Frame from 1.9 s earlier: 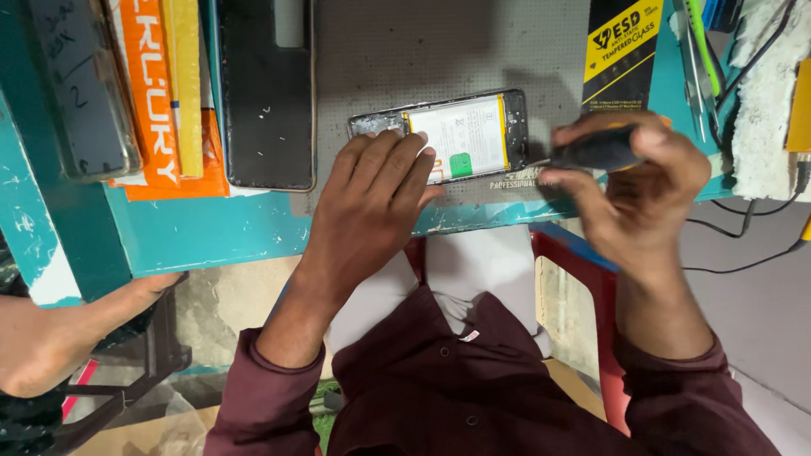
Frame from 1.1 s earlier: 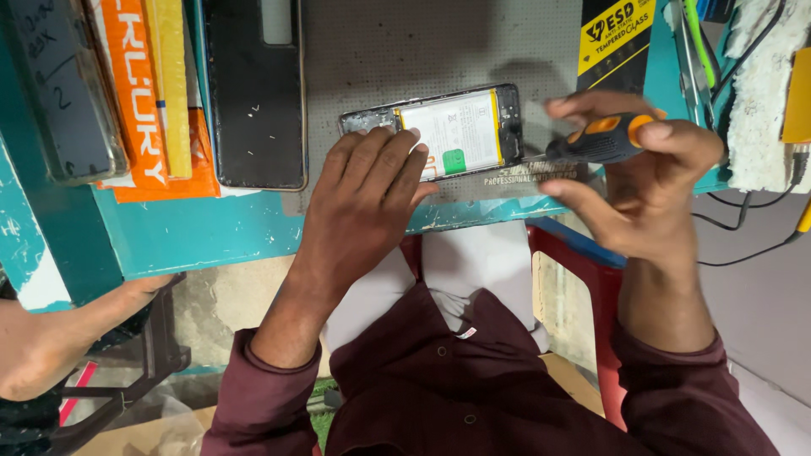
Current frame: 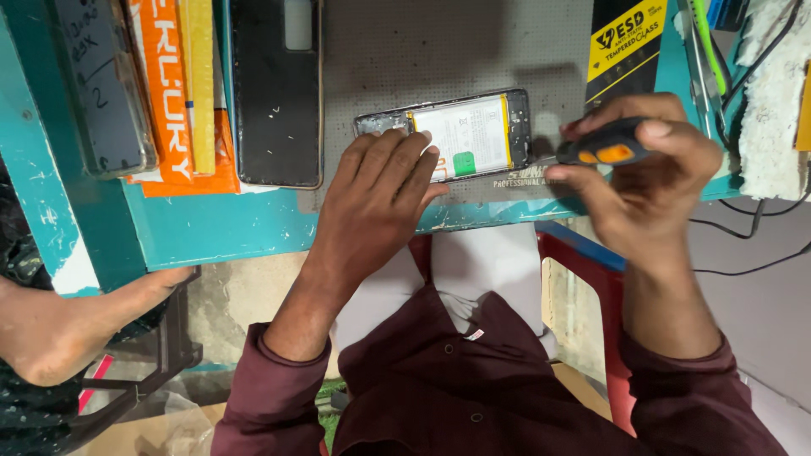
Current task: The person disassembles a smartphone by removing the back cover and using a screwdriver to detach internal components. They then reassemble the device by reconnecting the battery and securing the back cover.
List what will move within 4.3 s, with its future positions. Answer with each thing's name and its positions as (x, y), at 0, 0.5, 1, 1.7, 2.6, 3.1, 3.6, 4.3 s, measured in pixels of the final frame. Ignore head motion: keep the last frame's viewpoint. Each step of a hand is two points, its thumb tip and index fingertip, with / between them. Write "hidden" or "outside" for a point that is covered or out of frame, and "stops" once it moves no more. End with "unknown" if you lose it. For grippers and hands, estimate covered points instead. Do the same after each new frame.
black and orange screwdriver: (599, 147) (603, 148) (596, 157) (598, 152) (595, 150) (590, 156) (664, 38) (647, 26)
left hand: (446, 196)/(429, 154) (444, 195)/(428, 156) (446, 196)/(429, 151) (370, 210)/(191, 153) (417, 179)/(394, 114) (446, 209)/(420, 129) (446, 200)/(404, 122) (503, 178)/(520, 165)
right hand: (548, 171)/(636, 127) (556, 179)/(628, 127) (549, 171)/(641, 133) (561, 172)/(641, 134) (547, 175)/(632, 125) (548, 200)/(613, 147) (607, 83)/(741, 13) (581, 74)/outside

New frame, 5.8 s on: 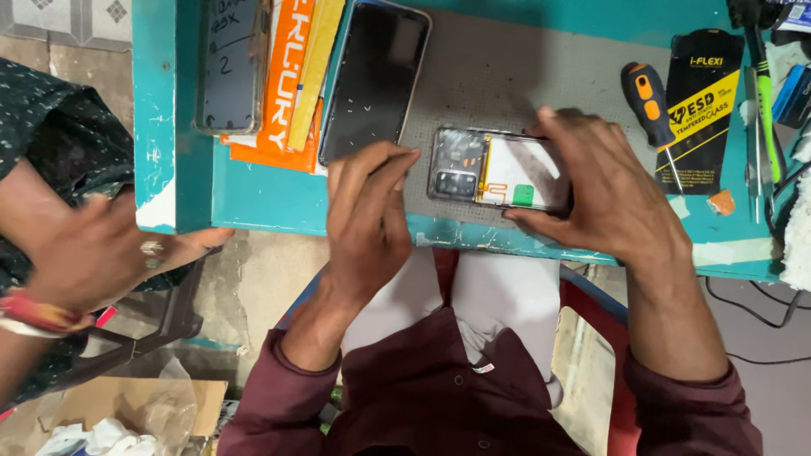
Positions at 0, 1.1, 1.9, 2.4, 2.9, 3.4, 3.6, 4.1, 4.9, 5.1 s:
smartphone with exposed battery: (502, 171) (517, 157) (443, 152) (401, 167) (325, 150) (298, 150) (289, 149) (299, 178) (335, 170) (366, 172)
left hand: (395, 180)/(411, 152) (519, 224)/(582, 152) (489, 200)/(463, 188) (459, 216)/(366, 214) (396, 195)/(249, 217) (373, 191)/(240, 149) (367, 191)/(193, 202) (371, 206)/(220, 220) (399, 229)/(222, 220) (415, 239)/(264, 179)
right hand: (516, 223)/(547, 107) (686, 95)/(786, 37) (534, 122)/(535, 83) (531, 90)/(524, 81) (509, 80)/(519, 77) (377, 108)/(376, 99) (421, 87)/(418, 75) (499, 106)/(493, 97) (443, 120)/(421, 96) (520, 125)/(497, 92)

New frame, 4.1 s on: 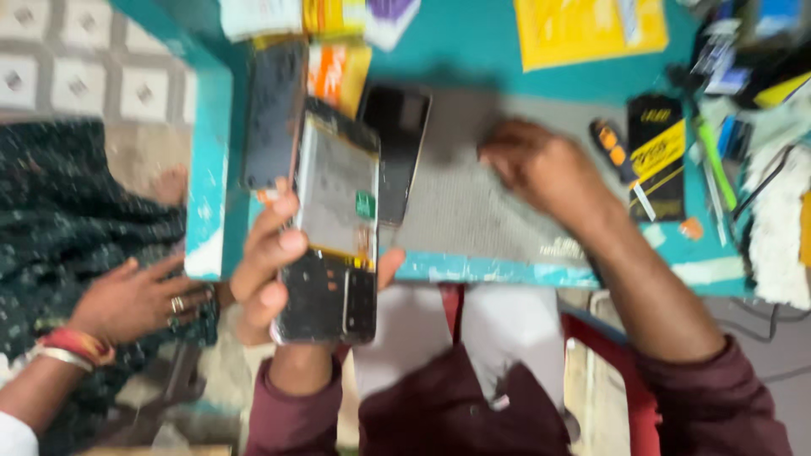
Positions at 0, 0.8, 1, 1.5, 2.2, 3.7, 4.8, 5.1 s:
smartphone with exposed battery: (332, 225) (363, 218) (392, 217) (468, 208) (567, 260) (488, 223) (476, 217) (496, 362)
left hand: (395, 246)/(286, 256) (424, 261)/(290, 255) (437, 269)/(319, 223) (478, 285)/(393, 195) (442, 265)/(518, 192) (463, 210)/(466, 180) (484, 257)/(477, 207) (496, 324)/(507, 319)
right hand: (493, 162)/(487, 155) (447, 175)/(429, 156) (513, 176)/(492, 152) (568, 219)/(573, 179) (596, 212)/(605, 203) (539, 245)/(541, 217) (549, 321)/(543, 231) (561, 292)/(564, 283)

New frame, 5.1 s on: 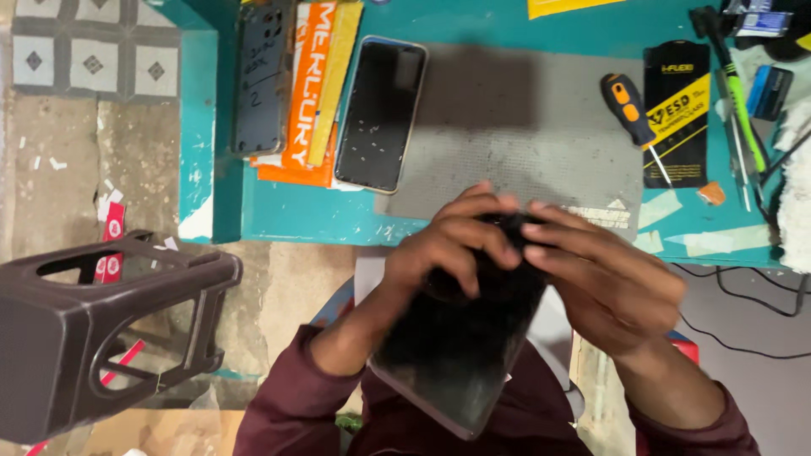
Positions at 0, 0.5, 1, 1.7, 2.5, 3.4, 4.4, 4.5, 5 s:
smartphone with exposed battery: (463, 327) (483, 298) (471, 293) (521, 259) (434, 217) (452, 233) (459, 242) stops
left hand: (461, 289)/(474, 283) (477, 264)/(494, 245) (460, 249)/(484, 244) (376, 242)/(471, 219) (470, 239)/(455, 211) (489, 253)/(472, 219) (491, 262)/(477, 227) stops
right hand: (534, 256)/(536, 246) (526, 262)/(534, 228) (525, 282)/(521, 262) (574, 281)/(587, 254) (521, 301)/(526, 281) (515, 310)/(511, 300) (517, 315)/(514, 313) stops

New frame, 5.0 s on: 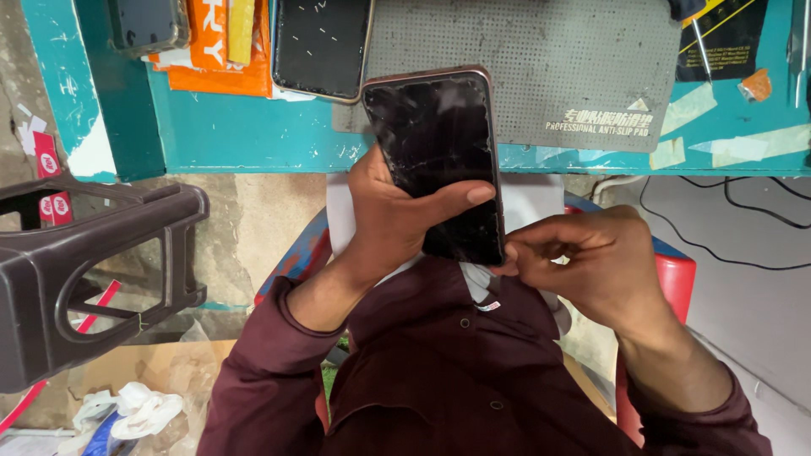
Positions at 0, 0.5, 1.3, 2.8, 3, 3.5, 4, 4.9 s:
smartphone with exposed battery: (441, 166) (448, 185) (426, 171) (416, 211) (414, 211) (437, 211) (436, 214) (463, 347)
left hand: (484, 190)/(465, 152) (487, 202)/(470, 167) (472, 203)/(438, 150) (482, 266)/(455, 175) (483, 264)/(455, 188) (491, 247)/(471, 208) (489, 249)/(471, 229) (495, 364)/(487, 323)
right hand: (513, 252)/(511, 245) (511, 260)/(509, 252) (533, 275)/(542, 247) (524, 290)/(530, 271) (525, 290)/(528, 271) (523, 292)/(522, 265) (520, 285)/(520, 264) (503, 379)/(499, 374)

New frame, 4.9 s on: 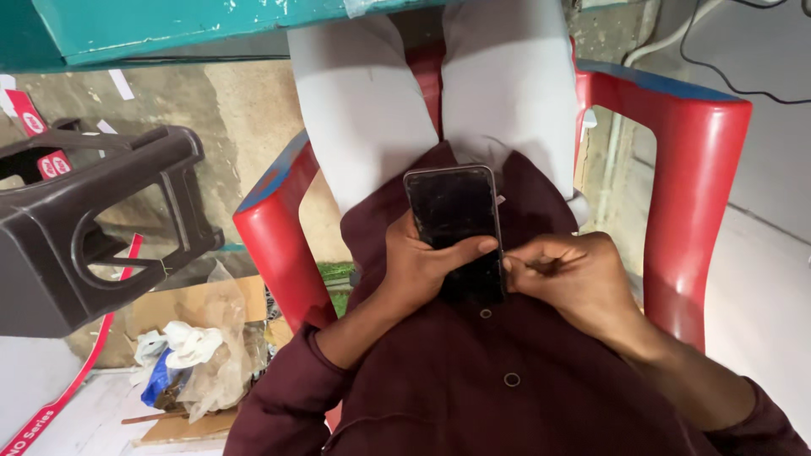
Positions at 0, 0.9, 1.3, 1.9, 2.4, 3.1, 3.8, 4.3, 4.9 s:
smartphone with exposed battery: (459, 234) (461, 249) (460, 249) (479, 261) (502, 285) (526, 292) (527, 296) (554, 289) (573, 272)
left hand: (490, 239)/(477, 199) (494, 269)/(486, 232) (492, 274)/(491, 238) (502, 299)/(506, 271) (515, 310)/(491, 288) (521, 306)/(505, 283) (528, 309)/(516, 283) (536, 305)/(526, 279) (519, 290)/(536, 267)
right hand: (509, 267)/(505, 263) (517, 242)/(512, 211) (514, 229)/(508, 203) (550, 246)/(538, 224) (572, 283)/(566, 263) (587, 302)/(570, 270) (572, 302)/(562, 275) (620, 300)/(612, 290) (631, 300)/(657, 293)

